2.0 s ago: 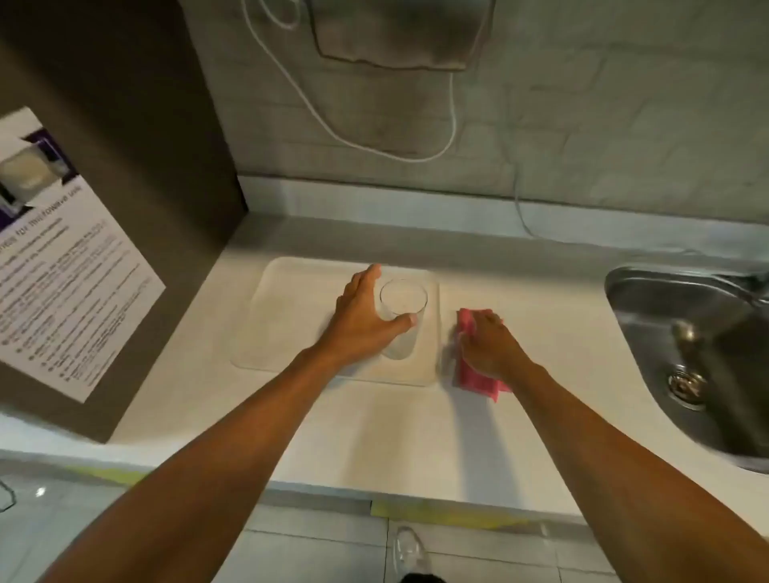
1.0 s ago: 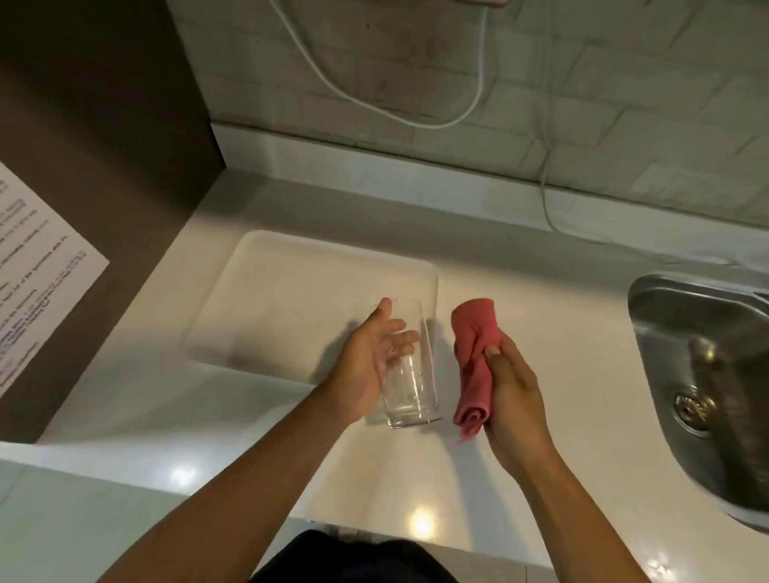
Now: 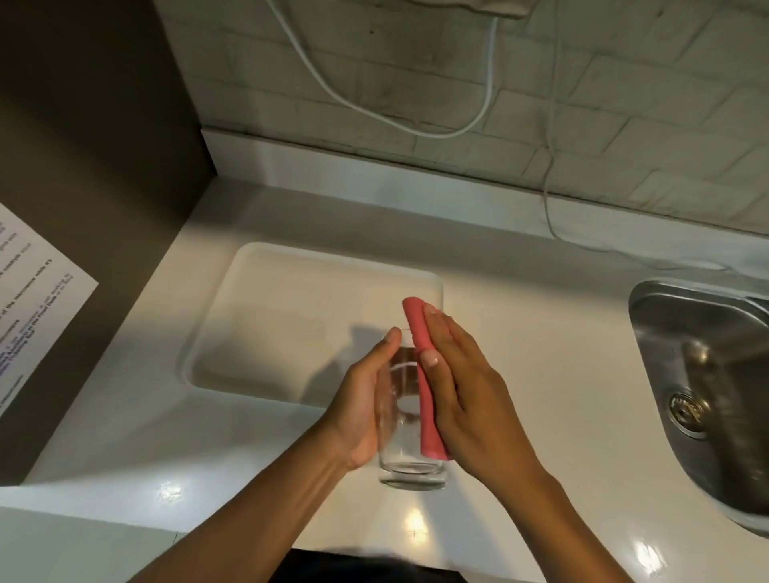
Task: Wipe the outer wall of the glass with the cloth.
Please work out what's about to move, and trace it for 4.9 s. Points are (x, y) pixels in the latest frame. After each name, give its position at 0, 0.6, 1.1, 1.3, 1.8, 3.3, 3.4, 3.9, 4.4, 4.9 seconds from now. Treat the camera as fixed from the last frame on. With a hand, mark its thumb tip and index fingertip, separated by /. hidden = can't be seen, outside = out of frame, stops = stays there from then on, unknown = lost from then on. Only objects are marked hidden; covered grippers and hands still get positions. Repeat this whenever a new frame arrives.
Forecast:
clear drinking glass: (408, 409) (401, 389) (391, 376) (401, 384) (388, 383) (396, 371) (397, 371) (396, 367) (394, 377) (397, 392)
pink cloth: (427, 377) (426, 396) (412, 386) (417, 365) (408, 390) (414, 404) (422, 425) (433, 414) (429, 413) (421, 357)
left hand: (392, 329)/(425, 350) (385, 314)/(420, 335) (374, 308)/(413, 329) (380, 312)/(419, 335) (369, 311)/(406, 327) (373, 309)/(412, 345) (376, 311)/(409, 346) (368, 308)/(406, 342) (375, 313)/(403, 355) (374, 318)/(415, 345)
right hand: (429, 358)/(422, 309) (431, 373)/(425, 322) (416, 373)/(408, 322) (424, 341)/(419, 294) (410, 387)/(396, 335) (421, 434)/(399, 386) (426, 452)/(402, 406) (439, 443)/(418, 395) (435, 424)/(413, 376) (424, 376)/(413, 325)

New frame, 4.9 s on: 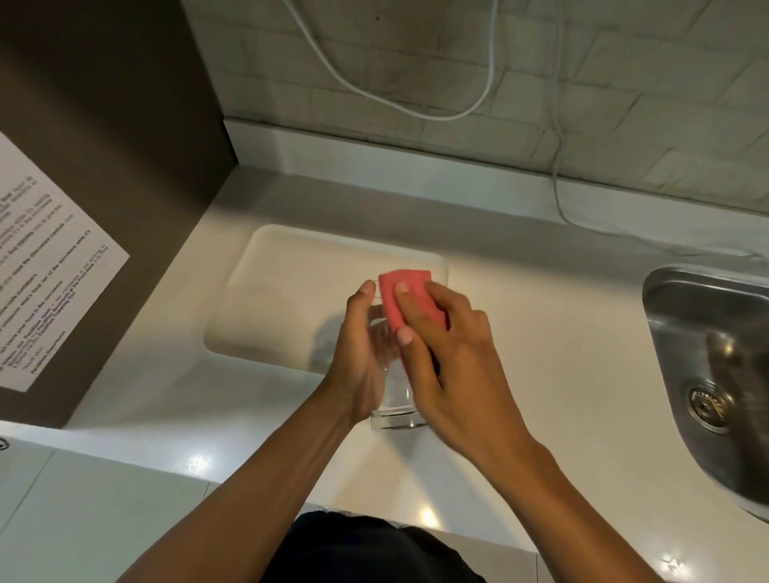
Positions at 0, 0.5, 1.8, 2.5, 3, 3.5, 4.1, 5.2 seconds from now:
clear drinking glass: (392, 357) (396, 347) (377, 350) (385, 349) (391, 337) (381, 322) (387, 335) (374, 335)
pink cloth: (408, 316) (429, 354) (408, 366) (407, 340) (415, 330) (396, 339) (404, 324) (396, 349)
left hand: (371, 286)/(412, 314) (367, 275)/(403, 306) (347, 275)/(404, 307) (350, 282)/(404, 308) (368, 265)/(387, 298) (363, 253)/(393, 291) (368, 267)/(404, 296) (356, 267)/(394, 287)
right hand: (410, 333)/(402, 286) (432, 326)/(419, 290) (416, 337)/(402, 292) (404, 309)/(407, 262) (416, 296)/(420, 252) (393, 321)/(386, 274) (403, 323)/(386, 281) (394, 313)/(397, 265)

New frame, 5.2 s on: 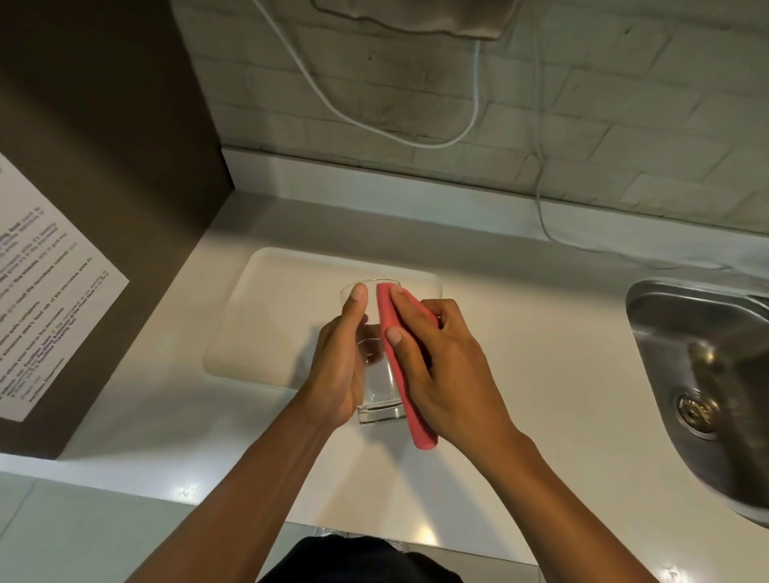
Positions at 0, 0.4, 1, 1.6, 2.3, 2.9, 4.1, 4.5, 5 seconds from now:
clear drinking glass: (376, 352) (380, 351) (379, 352) (386, 363) (368, 342) (365, 339) (359, 355) (356, 350) (364, 351)
pink cloth: (400, 364) (404, 365) (398, 358) (409, 355) (400, 364) (389, 361) (385, 401) (382, 394) (386, 403)
left hand: (359, 287)/(393, 305) (355, 280)/(401, 308) (352, 286)/(408, 314) (357, 295)/(419, 324) (329, 279)/(393, 306) (330, 279)/(390, 310) (330, 295)/(386, 331) (322, 298)/(380, 329) (331, 298)/(392, 332)
right hand: (398, 330)/(397, 284) (407, 332)/(411, 287) (401, 318)/(397, 277) (412, 314)/(409, 273) (401, 331)/(397, 284) (394, 337)/(383, 294) (387, 392)/(372, 342) (383, 383)/(363, 341) (388, 388)/(369, 344)

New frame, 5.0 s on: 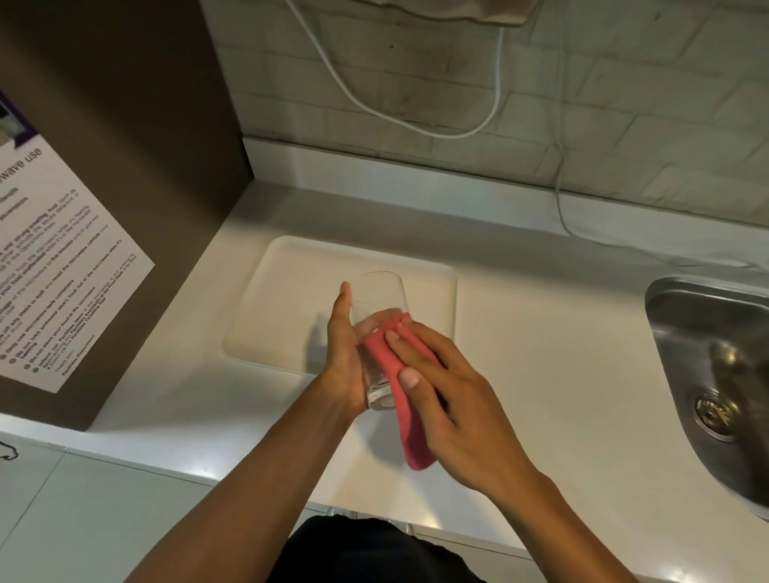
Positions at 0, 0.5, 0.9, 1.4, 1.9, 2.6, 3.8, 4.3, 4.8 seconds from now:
clear drinking glass: (380, 337) (385, 335) (393, 338) (390, 355) (372, 339) (373, 338) (383, 335) (369, 319) (364, 331)
pink cloth: (402, 385) (404, 364) (415, 368) (408, 346) (397, 368) (400, 379) (402, 352) (387, 369) (387, 366)
left hand: (349, 284)/(407, 319) (349, 282)/(403, 314) (377, 277)/(418, 316) (388, 292)/(433, 301) (358, 282)/(410, 297) (354, 278)/(398, 306) (371, 275)/(396, 303) (346, 267)/(389, 306) (341, 275)/(390, 306)
right hand: (405, 370)/(387, 328) (408, 354)/(393, 312) (423, 341)/(418, 295) (411, 302)/(407, 256) (396, 333)/(392, 281) (402, 341)/(396, 293) (406, 308)/(402, 268) (385, 346)/(377, 296) (387, 336)/(374, 294)

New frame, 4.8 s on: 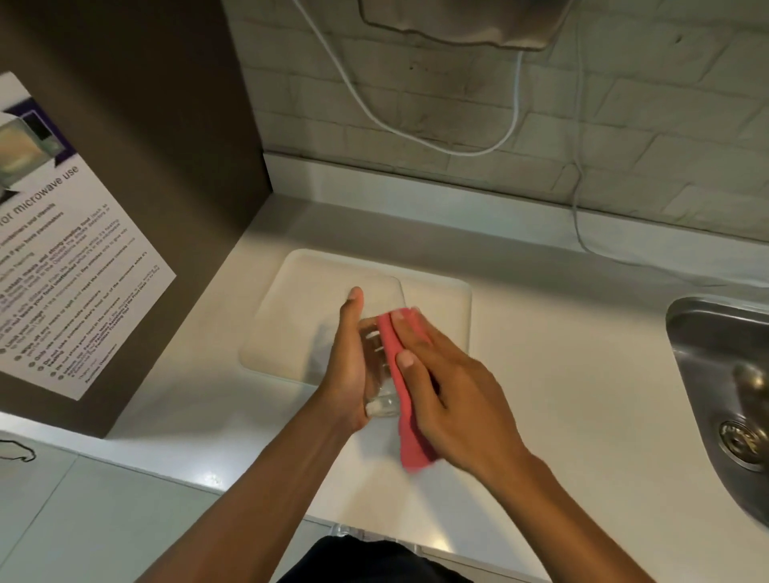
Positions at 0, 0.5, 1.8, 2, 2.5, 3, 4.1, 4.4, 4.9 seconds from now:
clear drinking glass: (379, 347) (385, 352) (378, 356) (403, 367) (392, 349) (386, 347) (382, 340) (381, 335) (381, 327)
pink cloth: (404, 385) (411, 371) (412, 396) (437, 366) (421, 372) (405, 360) (407, 347) (400, 344) (403, 329)
left hand: (357, 291)/(405, 322) (362, 298)/(403, 326) (354, 303)/(409, 324) (381, 311)/(421, 333) (377, 286)/(420, 310) (382, 301)/(421, 312) (373, 297)/(416, 312) (368, 305)/(403, 317) (417, 291)/(433, 303)
right hand: (404, 355)/(391, 312) (414, 333)/(408, 291) (419, 348)/(412, 307) (442, 314)/(428, 287) (429, 328)/(420, 284) (404, 315)/(384, 298) (409, 314)/(385, 294) (391, 348)/(380, 310) (399, 331)/(379, 298)

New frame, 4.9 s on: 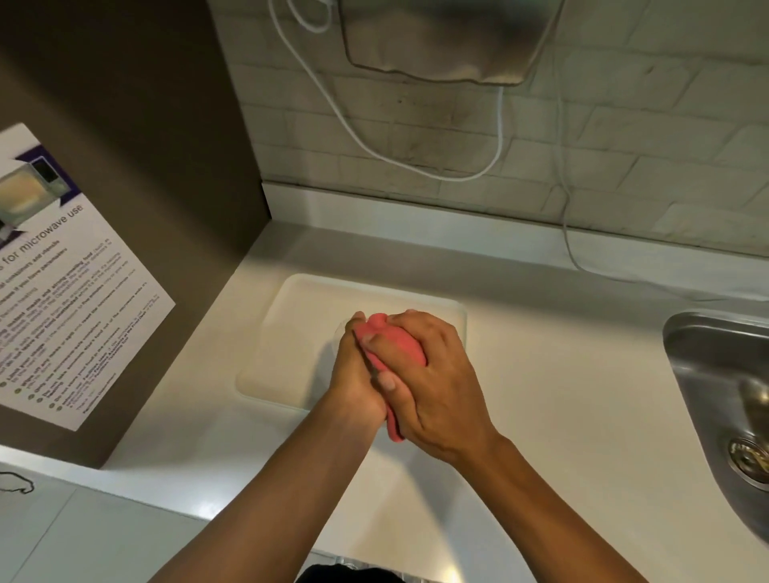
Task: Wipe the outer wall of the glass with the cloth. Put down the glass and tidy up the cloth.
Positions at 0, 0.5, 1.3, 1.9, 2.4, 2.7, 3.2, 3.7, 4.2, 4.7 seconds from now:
clear drinking glass: (372, 352) (371, 344) (372, 324) (382, 331) (393, 333) (396, 342) stops
pink cloth: (392, 355) (403, 346) (417, 335) (487, 341) (524, 370) (518, 370) (519, 378) (539, 393) (527, 374) (517, 447)
left hand: (407, 315)/(424, 328) (353, 307)/(397, 315) (331, 288)/(368, 307) (382, 288)/(361, 290) (421, 332)/(385, 297) (424, 346)/(385, 310) (412, 309)/(373, 259) (513, 347)/(514, 335) (527, 361)/(530, 345) (497, 417)/(505, 399)
right hand: (388, 358)/(369, 325) (421, 321)/(390, 298) (420, 331)/(422, 287) (514, 322)/(483, 305) (546, 364)/(501, 332) (542, 363)/(488, 336) (546, 373)/(496, 350) (572, 414)/(498, 370) (544, 364)/(536, 344) (539, 419)/(533, 416)

